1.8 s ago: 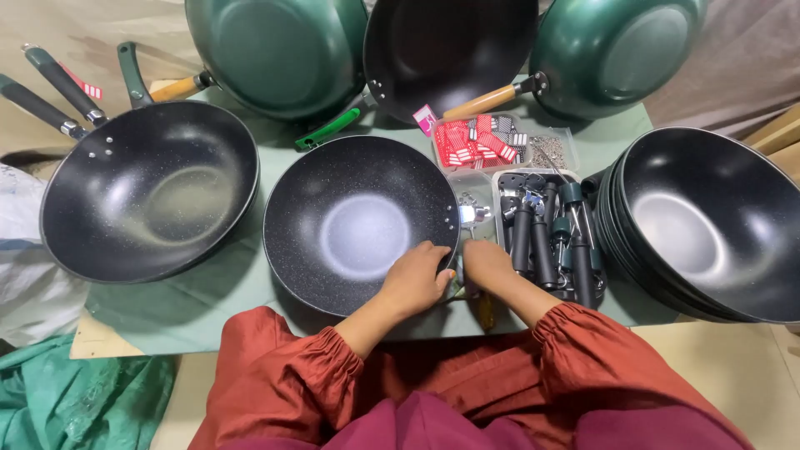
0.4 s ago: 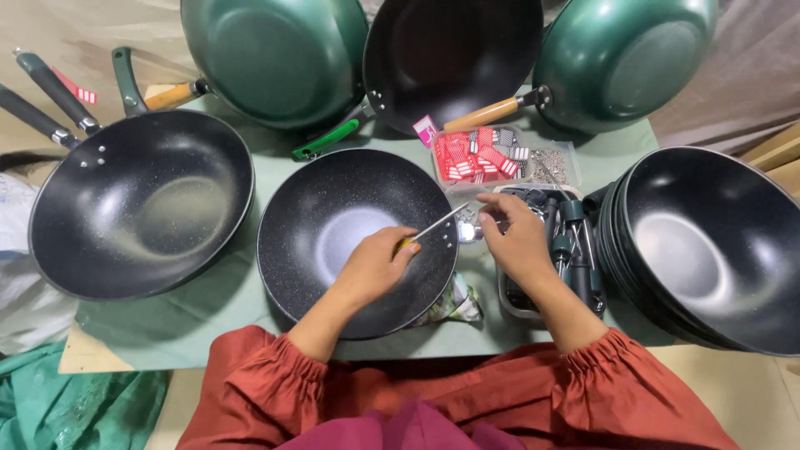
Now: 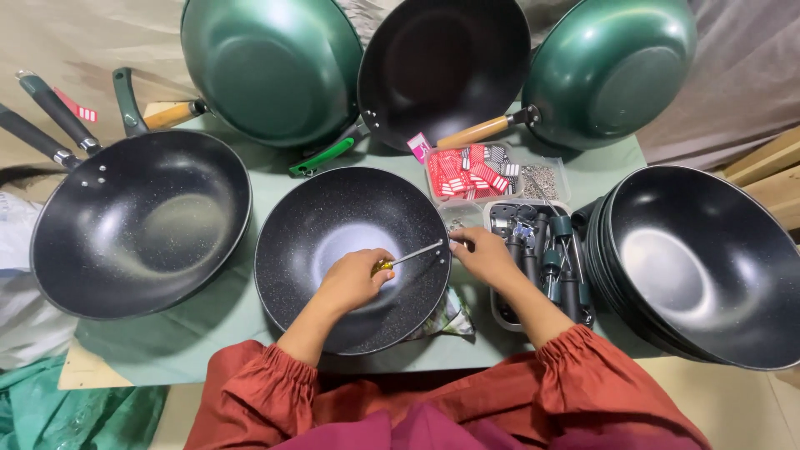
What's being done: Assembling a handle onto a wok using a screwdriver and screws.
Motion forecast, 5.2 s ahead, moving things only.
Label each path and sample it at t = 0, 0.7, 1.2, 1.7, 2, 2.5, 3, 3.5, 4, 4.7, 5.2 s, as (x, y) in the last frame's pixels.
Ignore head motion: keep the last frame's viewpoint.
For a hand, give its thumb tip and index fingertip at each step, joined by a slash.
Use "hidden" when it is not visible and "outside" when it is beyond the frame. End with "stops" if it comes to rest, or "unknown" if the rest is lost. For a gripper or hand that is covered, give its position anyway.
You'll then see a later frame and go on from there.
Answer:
left hand: (390, 273)/(391, 261) (388, 276)/(386, 264) (390, 272)/(389, 259) (386, 273)/(385, 258) (384, 270)/(383, 255) (384, 269)/(383, 254) (377, 261)/(378, 249) (376, 260)/(369, 245) (375, 259)/(366, 248) stops

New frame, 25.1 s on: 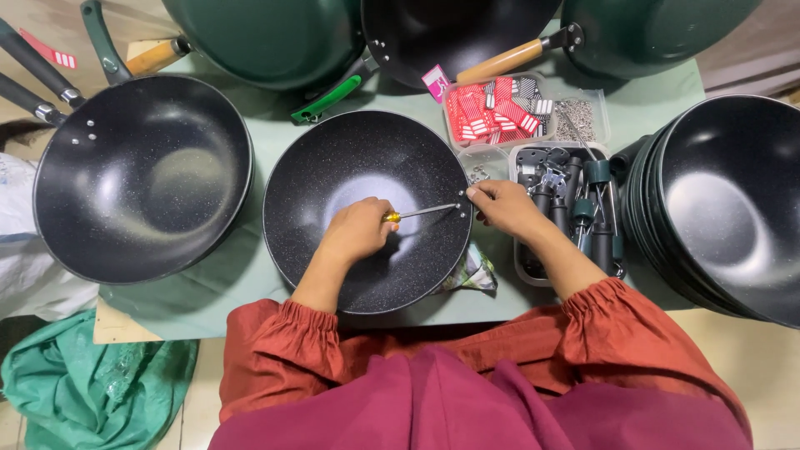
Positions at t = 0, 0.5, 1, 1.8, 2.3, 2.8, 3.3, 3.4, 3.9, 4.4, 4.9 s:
left hand: (393, 224)/(390, 217) (392, 227)/(390, 215) (393, 226)/(388, 214) (386, 224)/(380, 207) (386, 219)/(379, 207) (389, 217)/(379, 205) (391, 218)/(381, 206) (390, 220)/(382, 203) (392, 219)/(385, 202) stops

